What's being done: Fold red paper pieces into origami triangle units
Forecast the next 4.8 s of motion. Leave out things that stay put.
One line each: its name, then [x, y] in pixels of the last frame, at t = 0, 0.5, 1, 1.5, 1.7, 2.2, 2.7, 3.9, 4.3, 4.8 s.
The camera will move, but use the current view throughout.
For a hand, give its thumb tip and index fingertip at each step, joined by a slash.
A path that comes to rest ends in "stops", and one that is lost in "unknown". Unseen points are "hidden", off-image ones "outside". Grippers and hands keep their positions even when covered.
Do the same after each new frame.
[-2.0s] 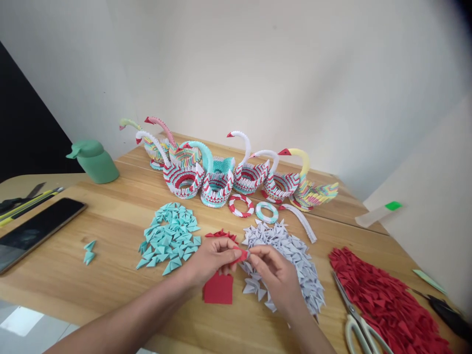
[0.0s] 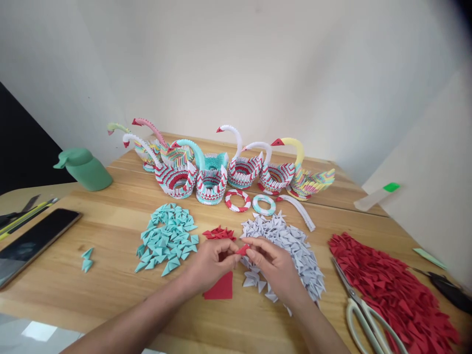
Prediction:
left hand: [240, 256]/[238, 264] [238, 255]/[241, 266] [239, 256]/[241, 269] [245, 262]/[241, 270] [246, 263]/[241, 271] [245, 261]/[241, 266] [249, 260]/[244, 269] [245, 259]/[239, 266] stops
right hand: [248, 249]/[241, 242] [249, 248]/[251, 259] [249, 250]/[252, 262] [248, 252]/[253, 265] [247, 253]/[252, 267] [253, 246]/[257, 264] [250, 250]/[252, 266] [252, 248]/[255, 273] [249, 250]/[254, 272] [246, 252]/[253, 266]

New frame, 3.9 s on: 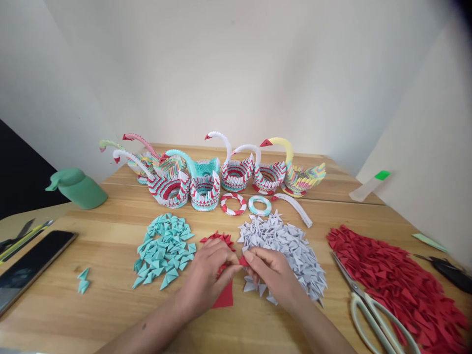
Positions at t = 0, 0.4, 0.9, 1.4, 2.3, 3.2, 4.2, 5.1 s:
small folded red paper piece: [243, 261] [242, 261] [242, 255] [240, 255] [240, 261] [239, 258] [236, 254] [238, 253]
left hand: [240, 263]/[235, 270] [239, 260]/[233, 268] [239, 260]/[234, 267] [238, 257]/[233, 265] [241, 266]/[234, 275] [238, 259]/[236, 266] [236, 257]/[235, 249] [231, 257]/[236, 262]
right hand: [246, 251]/[252, 276] [244, 253]/[251, 275] [241, 255]/[250, 269] [243, 251]/[248, 269] [240, 253]/[247, 268] [241, 250]/[241, 259] [238, 253]/[238, 252] [241, 254]/[236, 250]

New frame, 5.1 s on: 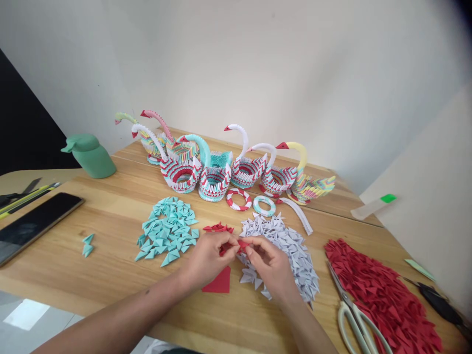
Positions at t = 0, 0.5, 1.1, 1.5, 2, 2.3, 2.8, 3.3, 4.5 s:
left hand: [235, 248]/[239, 254] [242, 252]/[243, 251] [236, 251]/[241, 254] [237, 249]/[240, 255] [249, 248]/[241, 251] [245, 241]/[238, 242] [243, 242]/[240, 236] [239, 251]/[243, 247] [232, 248]/[243, 246]

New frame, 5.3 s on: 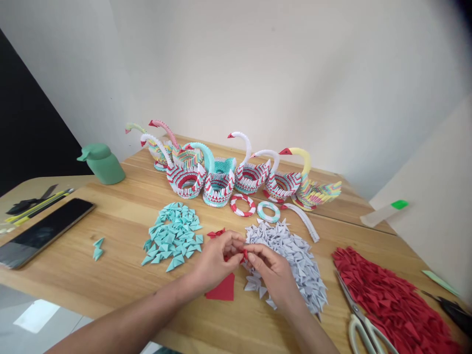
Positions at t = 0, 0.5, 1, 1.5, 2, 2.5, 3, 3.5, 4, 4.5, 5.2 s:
left hand: [240, 257]/[245, 244] [239, 257]/[251, 244] [240, 259]/[257, 249] [236, 247]/[246, 232] [247, 257]/[252, 258] [241, 252]/[240, 262] [240, 252]/[242, 262] [240, 252]/[241, 260] [240, 253]/[247, 254] [240, 254]/[241, 263] [242, 251]/[243, 259]
right hand: [248, 253]/[243, 251] [248, 254]/[242, 252] [250, 250]/[250, 254] [252, 253]/[251, 254] [253, 254]/[250, 238] [249, 254]/[242, 249] [250, 252]/[246, 256] [248, 254]/[245, 252] [248, 255]/[245, 257] stops

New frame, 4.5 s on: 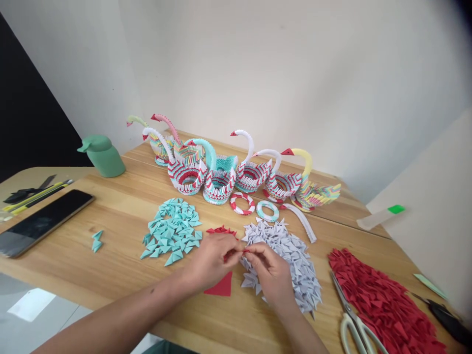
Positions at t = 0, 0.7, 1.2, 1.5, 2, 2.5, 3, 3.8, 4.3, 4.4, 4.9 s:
left hand: [239, 251]/[239, 260] [241, 248]/[242, 256] [240, 251]/[239, 258] [240, 254]/[239, 256] [247, 254]/[241, 261] [242, 252]/[244, 262] [240, 252]/[238, 265] [243, 242]/[240, 256] [246, 247]/[239, 255] [244, 243]/[238, 254] [245, 253]/[249, 253]

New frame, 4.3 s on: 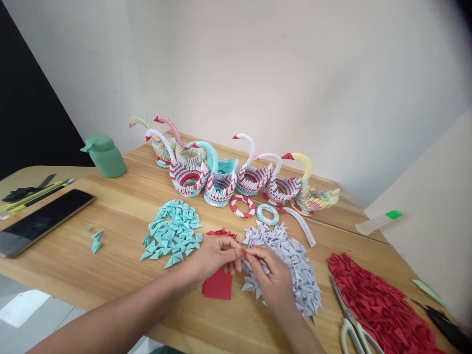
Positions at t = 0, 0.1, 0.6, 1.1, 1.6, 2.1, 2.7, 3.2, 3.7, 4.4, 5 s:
small folded red paper piece: [243, 252] [241, 253] [246, 252] [247, 257] [247, 255] [246, 251] [238, 243] [241, 245] [240, 248] [241, 253] [243, 254]
white-handled scissors: [351, 320] [351, 320] [351, 320] [351, 320] [351, 320] [351, 320] [351, 320] [352, 321] [299, 318] [270, 308] [266, 300]
left hand: [248, 250]/[241, 258] [246, 246]/[240, 256] [247, 255]/[251, 255] [245, 258]/[248, 257] [245, 253]/[246, 259] [245, 247]/[249, 253] [238, 244]/[237, 241] [240, 242]/[240, 243] [239, 242]/[239, 246] [241, 247]/[242, 252] [245, 248]/[242, 252]
right hand: [251, 255]/[244, 254] [252, 258]/[242, 256] [254, 254]/[248, 250] [252, 256]/[248, 258] [253, 256]/[250, 257] [255, 256]/[249, 256] [302, 277]/[291, 268] outside/[355, 349] outside/[309, 321] [283, 329]/[273, 302] [281, 324]/[270, 296]

